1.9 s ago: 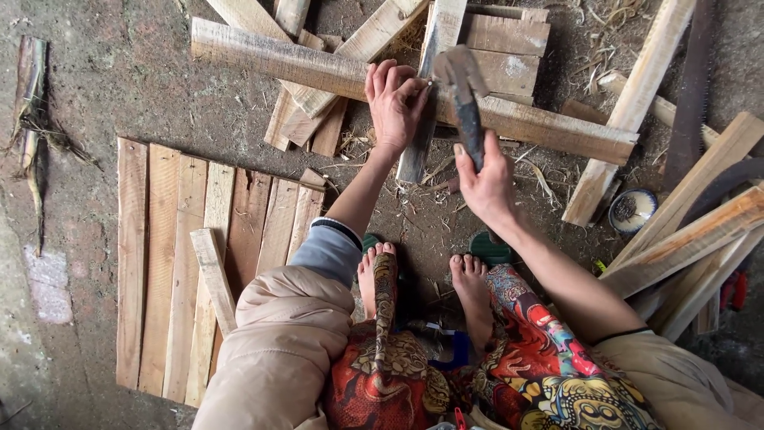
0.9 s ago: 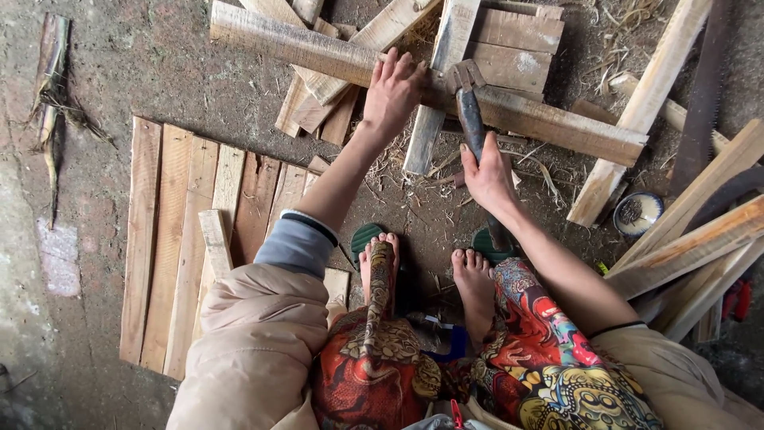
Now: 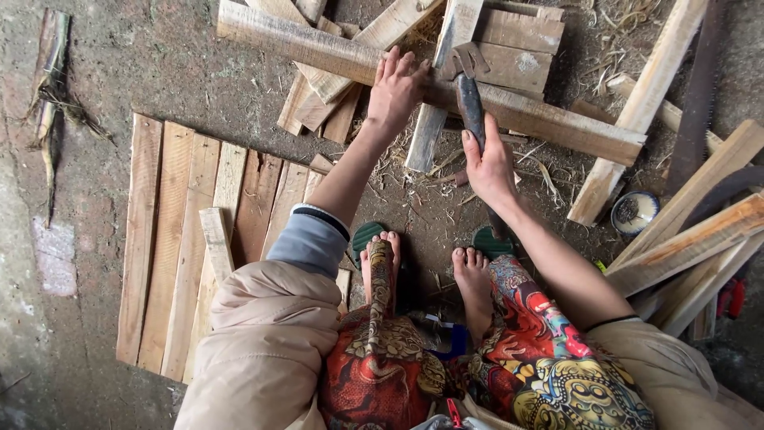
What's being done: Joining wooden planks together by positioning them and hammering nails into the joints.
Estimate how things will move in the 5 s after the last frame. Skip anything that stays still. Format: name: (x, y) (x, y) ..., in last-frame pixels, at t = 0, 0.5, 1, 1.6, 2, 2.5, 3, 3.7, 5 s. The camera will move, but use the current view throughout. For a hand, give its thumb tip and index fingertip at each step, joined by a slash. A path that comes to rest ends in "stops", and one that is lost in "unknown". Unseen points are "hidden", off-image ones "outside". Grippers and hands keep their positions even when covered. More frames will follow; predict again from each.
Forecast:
claw hammer with dark handle: (474, 119) (478, 116) (491, 122) (493, 131) (496, 123) (487, 149) (479, 154) (480, 154) (481, 122)
left hand: (417, 85)/(428, 64) (420, 87)/(427, 66) (421, 87)/(430, 61) (423, 85)/(430, 60) (419, 82)/(426, 58) outside outside outside (407, 87)/(410, 84)
right hand: (466, 132)/(469, 116) (471, 129)/(469, 120) (480, 136)/(485, 112) (483, 146)/(485, 132) (487, 141)/(495, 139) (480, 160)/(488, 152) (472, 171)/(488, 162) (475, 170)/(491, 158) (474, 138)/(484, 138)

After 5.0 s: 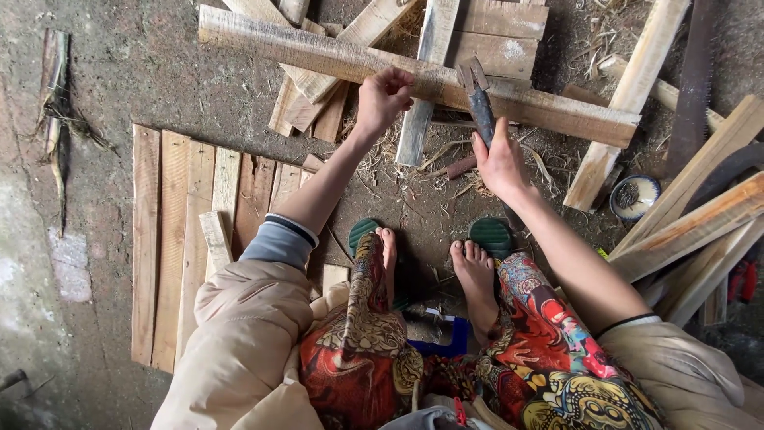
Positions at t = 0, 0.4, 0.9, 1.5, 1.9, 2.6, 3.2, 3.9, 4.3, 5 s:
claw hammer with dark handle: (483, 119) (484, 119) (483, 120) (483, 119) (484, 120) (468, 100) (456, 104) (461, 105) (463, 109) (466, 109)
left hand: (409, 89)/(413, 86) (418, 68)/(423, 65) (412, 62)/(425, 46) (423, 68)/(428, 55) (424, 69)/(426, 66) (426, 71)/(423, 69) (426, 72)/(423, 68) (426, 71)/(422, 68) (425, 72)/(422, 70) (409, 89)/(397, 45)
right hand: (477, 135)/(487, 135) (478, 133)/(488, 132) (476, 133)/(486, 133) (477, 133)/(487, 131) (476, 133)/(486, 131) (459, 110)/(473, 81) (449, 121)/(468, 84) (453, 124)/(473, 87) (455, 125)/(474, 88) (460, 132)/(475, 94)

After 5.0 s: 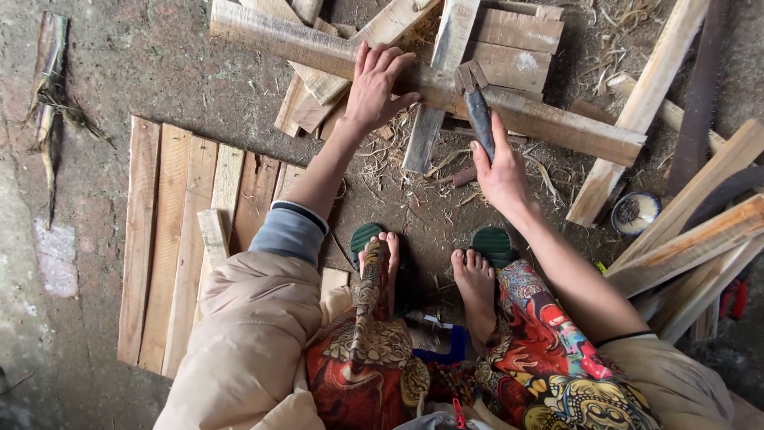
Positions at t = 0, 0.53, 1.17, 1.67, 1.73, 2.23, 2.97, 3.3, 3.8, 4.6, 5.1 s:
claw hammer with dark handle: (481, 123) (481, 118) (486, 124) (491, 129) (495, 128) (575, 174) (715, 267) (731, 262) (690, 242) (639, 218) (641, 220)
left hand: (422, 98)/(412, 53) (432, 103)/(414, 56) (431, 100)/(416, 53) (422, 97)/(413, 52) (421, 96)/(412, 50) (388, 113)/(382, 78) (344, 227)/(345, 200) (336, 235)/(335, 207) (316, 245)/(328, 221) outside outside
right hand: (474, 145)/(492, 108) (472, 139)/(493, 93) (481, 146)/(500, 106) (484, 146)/(502, 102) (488, 149)/(507, 105) (567, 191)/(585, 145) (732, 280)/(757, 246) (739, 273)/outside unknown

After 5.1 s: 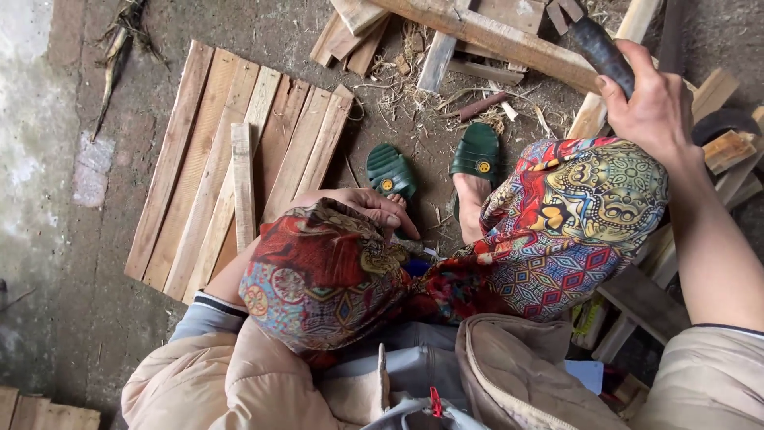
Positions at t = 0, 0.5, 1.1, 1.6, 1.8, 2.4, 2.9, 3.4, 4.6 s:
claw hammer with dark handle: (609, 60) (636, 65) (571, 56) (507, 40) (506, 37) (508, 30) (506, 31) (506, 31) outside
small metal nail: (465, 21) (465, 21) (465, 21) hidden hidden hidden outside hidden outside
left hand: (391, 222)/(407, 239) (396, 193)/(416, 206) (413, 134)/(426, 119) (457, 13)/(460, 6) (464, 14)/outside (468, 5)/outside outside outside outside
right hand: (613, 76)/(620, 41) (635, 82)/(649, 49) (568, 73)/(569, 44) (501, 56)/(509, 55) (498, 51)/(506, 49) (501, 43)/(509, 40) (500, 44)/(508, 42) (500, 43)/(508, 42) (490, 6)/outside

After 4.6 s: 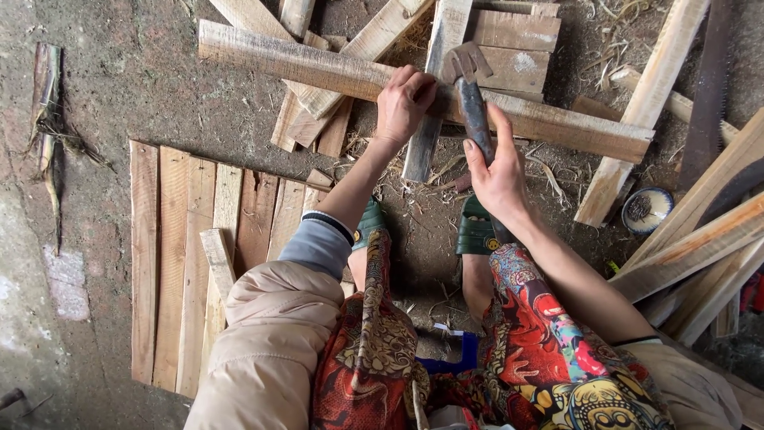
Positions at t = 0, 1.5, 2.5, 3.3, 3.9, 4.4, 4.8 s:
left hand: (432, 86)/(430, 81) (433, 88)/(427, 89) (431, 87)/(428, 88) (430, 86)/(426, 88) (431, 110)/(425, 65) stops

